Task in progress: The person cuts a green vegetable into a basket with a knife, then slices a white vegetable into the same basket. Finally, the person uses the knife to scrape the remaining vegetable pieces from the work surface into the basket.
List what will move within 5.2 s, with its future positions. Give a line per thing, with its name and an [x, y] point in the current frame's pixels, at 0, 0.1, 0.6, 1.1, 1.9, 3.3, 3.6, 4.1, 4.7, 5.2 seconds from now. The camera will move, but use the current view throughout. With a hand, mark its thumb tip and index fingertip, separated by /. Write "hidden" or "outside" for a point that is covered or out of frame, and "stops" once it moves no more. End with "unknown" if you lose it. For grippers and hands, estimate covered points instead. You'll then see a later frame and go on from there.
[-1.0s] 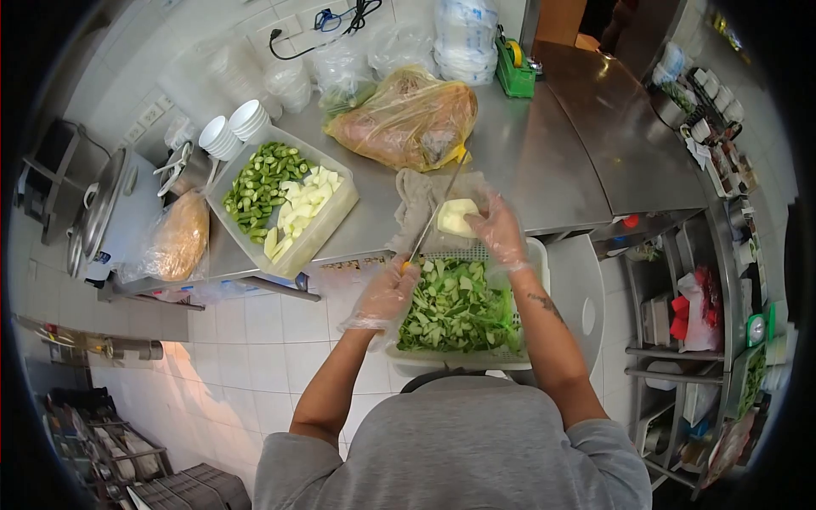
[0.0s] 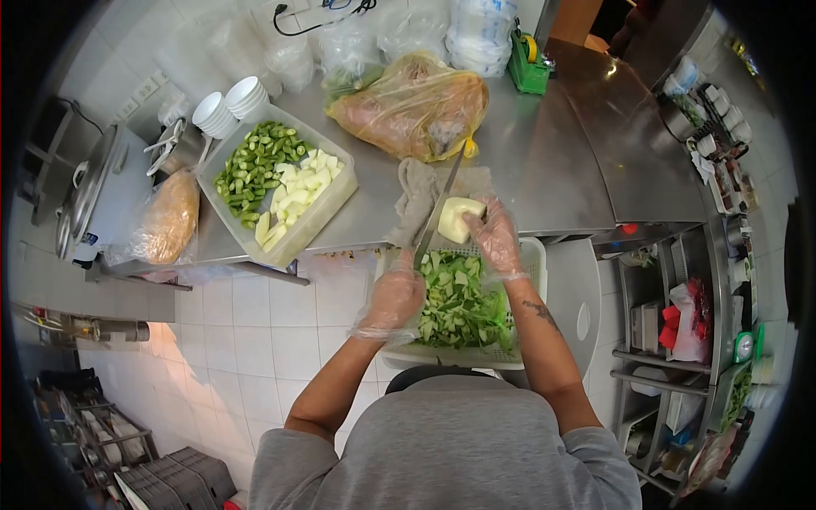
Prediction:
left hand: [417, 279]/[411, 254] [416, 278]/[410, 253] [414, 274]/[408, 250] [420, 278]/[416, 257] [415, 282]/[408, 257] [415, 290]/[414, 279] [415, 287]/[413, 275] [415, 288]/[412, 276] [436, 247]/[435, 235] [418, 248]/[412, 214]

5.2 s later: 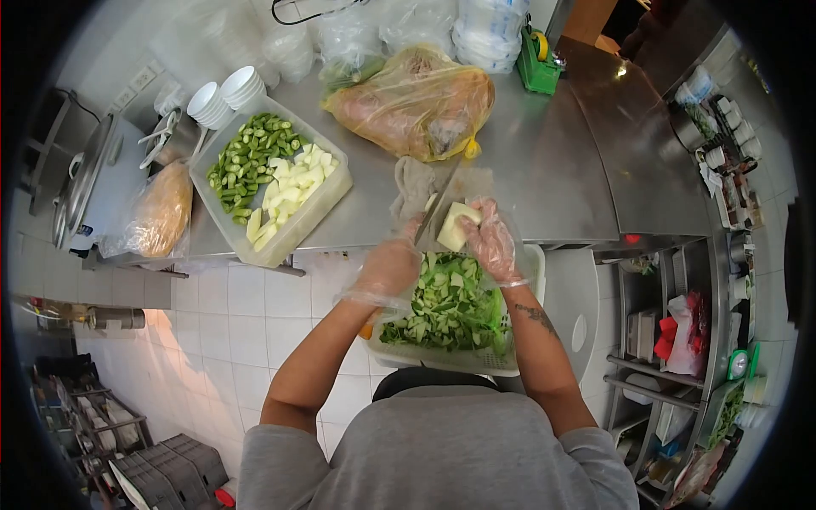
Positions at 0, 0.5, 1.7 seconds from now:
long knife with orange handle: [428, 217] [439, 227] [444, 223]
left hand: [411, 255]/[407, 218] [424, 270]/[418, 241] [425, 262]/[422, 245]

